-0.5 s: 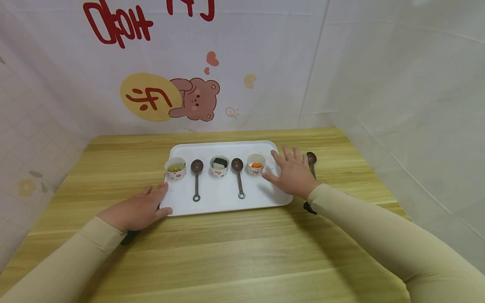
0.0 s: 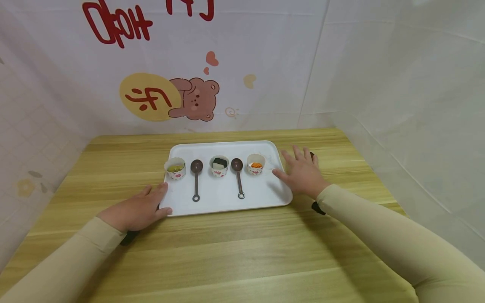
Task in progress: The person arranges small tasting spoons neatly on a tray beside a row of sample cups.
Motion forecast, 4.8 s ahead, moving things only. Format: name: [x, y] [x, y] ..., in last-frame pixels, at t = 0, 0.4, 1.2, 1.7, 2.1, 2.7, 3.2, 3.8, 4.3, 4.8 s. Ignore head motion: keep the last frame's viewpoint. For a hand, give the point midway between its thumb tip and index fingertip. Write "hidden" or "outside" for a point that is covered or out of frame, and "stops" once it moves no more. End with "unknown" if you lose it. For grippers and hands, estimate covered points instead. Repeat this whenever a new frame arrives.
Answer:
small brown plastic spoon: [313, 157] [313, 157] [313, 157] [313, 157] [313, 157] [313, 157] [312, 167] stops
right hand: [279, 161] [289, 161] [303, 165] [309, 170] [313, 173] [313, 176] [313, 176] stops

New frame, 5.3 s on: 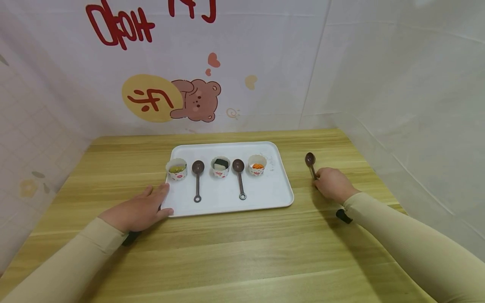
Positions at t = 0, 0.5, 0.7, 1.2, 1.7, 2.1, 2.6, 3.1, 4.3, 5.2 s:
small brown plastic spoon: [312, 168] [305, 164] [300, 165] [291, 167] [284, 168] [280, 171] [276, 172] stops
right hand: [316, 183] [309, 179] [304, 180] [296, 181] [290, 183] [285, 185] [281, 187] [280, 188] [280, 191] unknown

